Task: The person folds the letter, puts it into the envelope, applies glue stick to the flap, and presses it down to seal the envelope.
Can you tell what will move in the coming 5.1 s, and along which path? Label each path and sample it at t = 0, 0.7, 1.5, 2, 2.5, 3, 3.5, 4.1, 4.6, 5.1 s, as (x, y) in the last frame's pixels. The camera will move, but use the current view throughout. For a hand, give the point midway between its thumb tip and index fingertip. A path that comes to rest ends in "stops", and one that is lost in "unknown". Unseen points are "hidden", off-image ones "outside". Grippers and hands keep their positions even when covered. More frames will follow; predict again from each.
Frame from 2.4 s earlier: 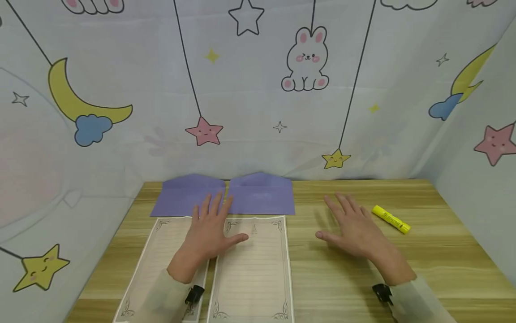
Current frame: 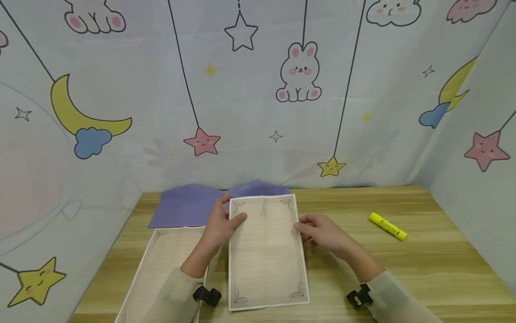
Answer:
cream letter paper with ornate border: (266, 250) (283, 232) (284, 226) (283, 222) (282, 219) (282, 220) (287, 235) (297, 239) (296, 255) (285, 231)
left hand: (234, 203) (241, 207) (258, 217) (257, 214) (256, 212) (256, 214) (253, 218) (257, 241) (277, 241) (267, 227)
right hand: (289, 224) (305, 212) (307, 206) (307, 206) (303, 208) (302, 211) (306, 210) (299, 199) (287, 209) (298, 205)

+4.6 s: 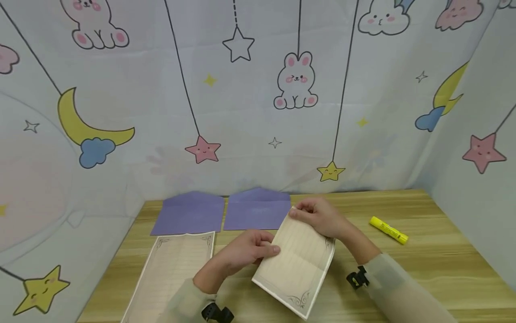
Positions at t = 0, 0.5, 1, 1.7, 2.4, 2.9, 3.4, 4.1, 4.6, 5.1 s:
cream letter paper with ornate border: (296, 260) (286, 236) (287, 229) (282, 229) (281, 229) (283, 233) (285, 237) (294, 229) (286, 240) (283, 237)
left hand: (278, 246) (267, 233) (265, 232) (260, 219) (260, 219) (268, 220) (273, 224) (273, 231) (270, 221) (264, 218)
right hand: (287, 215) (298, 210) (301, 210) (300, 220) (300, 231) (282, 214) (273, 216) (279, 208) (269, 219) (273, 216)

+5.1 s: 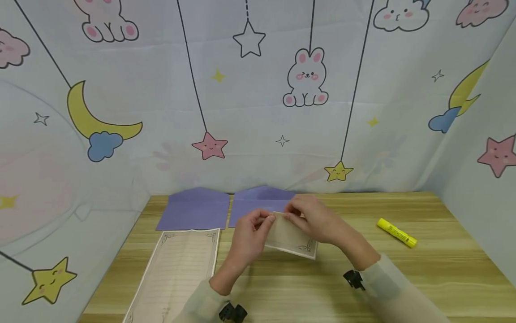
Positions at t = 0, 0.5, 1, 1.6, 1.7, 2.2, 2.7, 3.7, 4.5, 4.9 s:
cream letter paper with ornate border: (289, 236) (286, 226) (275, 210) (283, 212) (283, 212) (304, 206) (315, 208) (319, 211) stops
purple envelope: (261, 201) (261, 201) (261, 201) (261, 201) (261, 201) (261, 201) (261, 201) (283, 212) (296, 247) (294, 248)
left hand: (270, 217) (262, 212) (248, 207) (259, 219) (261, 220) (253, 209) (242, 203) (247, 217) (251, 237) (249, 235)
right hand: (280, 215) (302, 212) (305, 203) (287, 214) (289, 213) (310, 202) (323, 200) stops

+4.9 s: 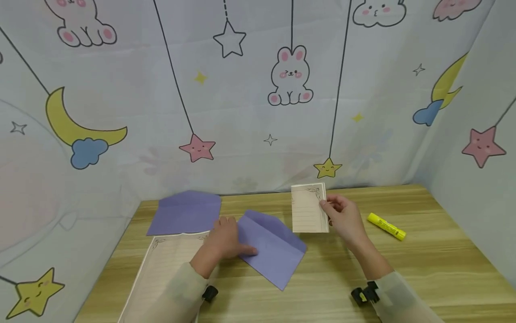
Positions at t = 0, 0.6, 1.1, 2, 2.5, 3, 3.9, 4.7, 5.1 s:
cream letter paper with ornate border: (310, 208) (309, 209) (308, 207) (305, 203) (300, 218) (297, 221) (302, 216) (299, 215) hidden
purple envelope: (270, 248) (267, 246) (254, 241) (255, 216) (262, 219) (261, 222) (268, 212) (256, 221) (260, 221)
left hand: (241, 236) (238, 235) (232, 211) (237, 194) (240, 194) (245, 194) (257, 211) stops
right hand: (315, 199) (315, 200) (315, 199) (312, 200) (302, 212) (296, 217) (301, 208) (291, 207) (290, 208)

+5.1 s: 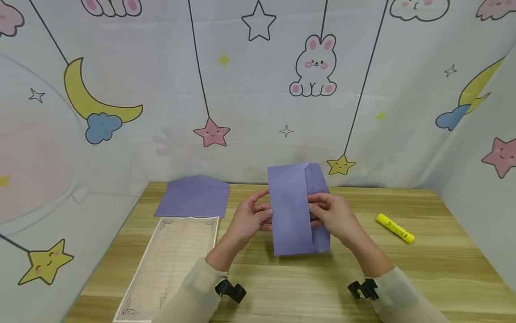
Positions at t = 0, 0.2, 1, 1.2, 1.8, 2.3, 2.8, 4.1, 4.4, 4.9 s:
purple envelope: (296, 209) (296, 208) (292, 205) (287, 201) (284, 196) (291, 204) (294, 219) (295, 234) stops
left hand: (268, 199) (268, 199) (266, 204) (263, 203) (266, 205) (251, 197) (251, 212) (255, 233) (255, 232) (256, 216)
right hand: (301, 202) (302, 202) (308, 196) (318, 193) (306, 209) (316, 206) (324, 215) (323, 231) (323, 231) (326, 227)

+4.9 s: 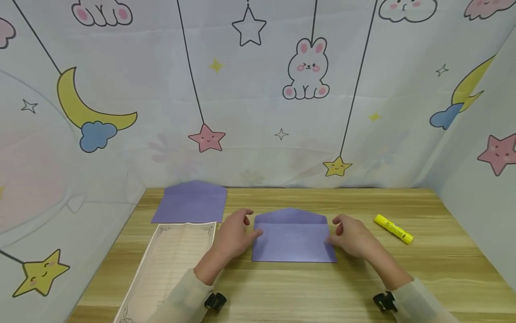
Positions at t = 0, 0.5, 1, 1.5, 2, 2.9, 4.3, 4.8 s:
yellow glue stick: (393, 229) (393, 229) (379, 219) (381, 221) (371, 211) (306, 216) (285, 223) (286, 225)
left hand: (253, 221) (256, 211) (259, 210) (261, 213) (262, 213) (271, 217) (276, 223) (278, 226)
right hand: (324, 230) (344, 217) (368, 215) (376, 219) (362, 213) (306, 206) (291, 214) (288, 219)

